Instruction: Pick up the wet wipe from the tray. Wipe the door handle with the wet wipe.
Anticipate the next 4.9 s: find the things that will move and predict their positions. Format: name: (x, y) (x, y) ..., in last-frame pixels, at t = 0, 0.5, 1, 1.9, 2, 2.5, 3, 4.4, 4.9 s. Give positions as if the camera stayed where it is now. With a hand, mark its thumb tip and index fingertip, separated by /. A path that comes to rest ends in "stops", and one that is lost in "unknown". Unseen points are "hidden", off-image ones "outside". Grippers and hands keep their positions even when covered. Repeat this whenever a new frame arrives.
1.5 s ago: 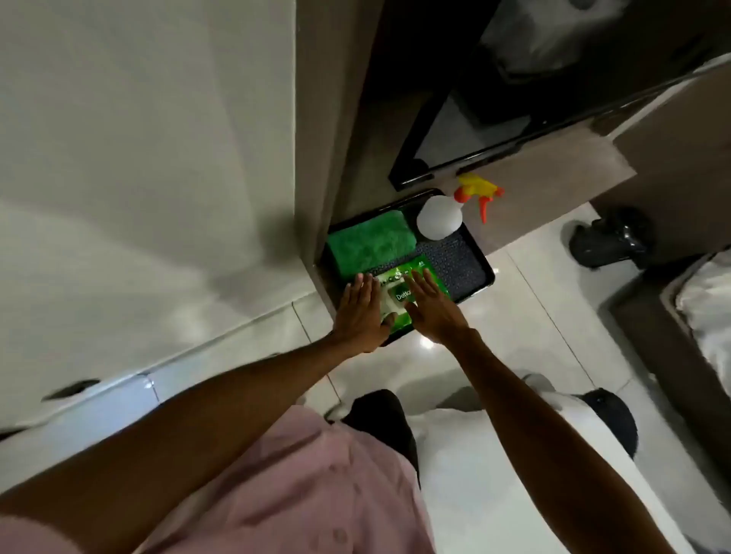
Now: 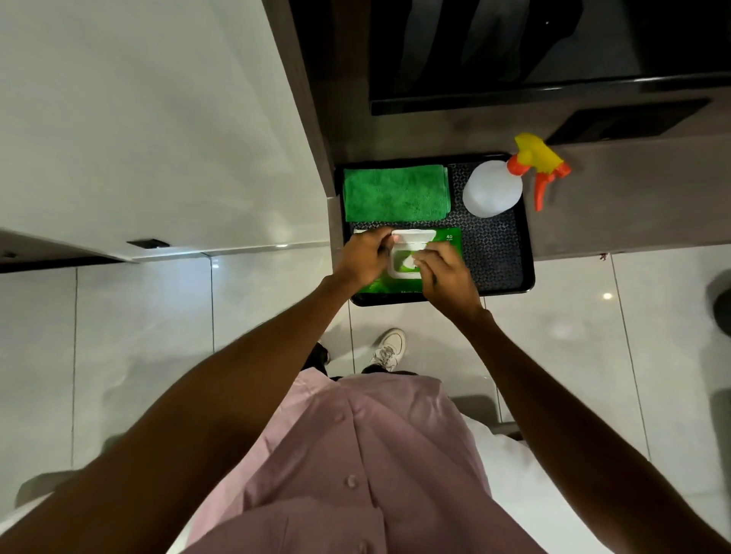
white wet wipe: (409, 263) (413, 257) (454, 243) (198, 258) (90, 273) outside outside outside outside
left hand: (392, 236)/(389, 240) (392, 234)/(390, 235) (408, 288)/(405, 249) (183, 254)/(200, 246) (73, 264)/(90, 249) outside outside outside outside
right hand: (425, 261)/(421, 253) (424, 265)/(417, 255) (460, 248)/(457, 245) (211, 267)/(196, 240) (103, 258)/(96, 241) outside outside outside outside

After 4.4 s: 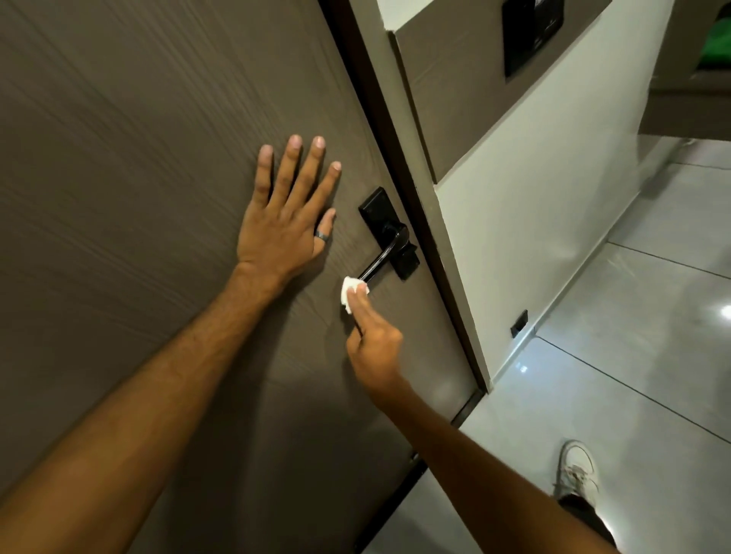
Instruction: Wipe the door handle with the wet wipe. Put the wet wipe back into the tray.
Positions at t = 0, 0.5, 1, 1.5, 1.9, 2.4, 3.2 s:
white wet wipe: (353, 292) (408, 247) (397, 236) (401, 228) (335, 305) (543, 249) outside
left hand: (334, 207)/(334, 153) (332, 206)/(331, 153) (332, 206)/(331, 154) (330, 204)/(331, 153) (330, 209)/(332, 156) (502, 210)/(495, 191) outside
right hand: (359, 326)/(353, 294) (417, 237)/(414, 227) (396, 243)/(412, 222) (388, 240)/(412, 219) (340, 331)/(348, 285) (551, 258)/(531, 239) outside

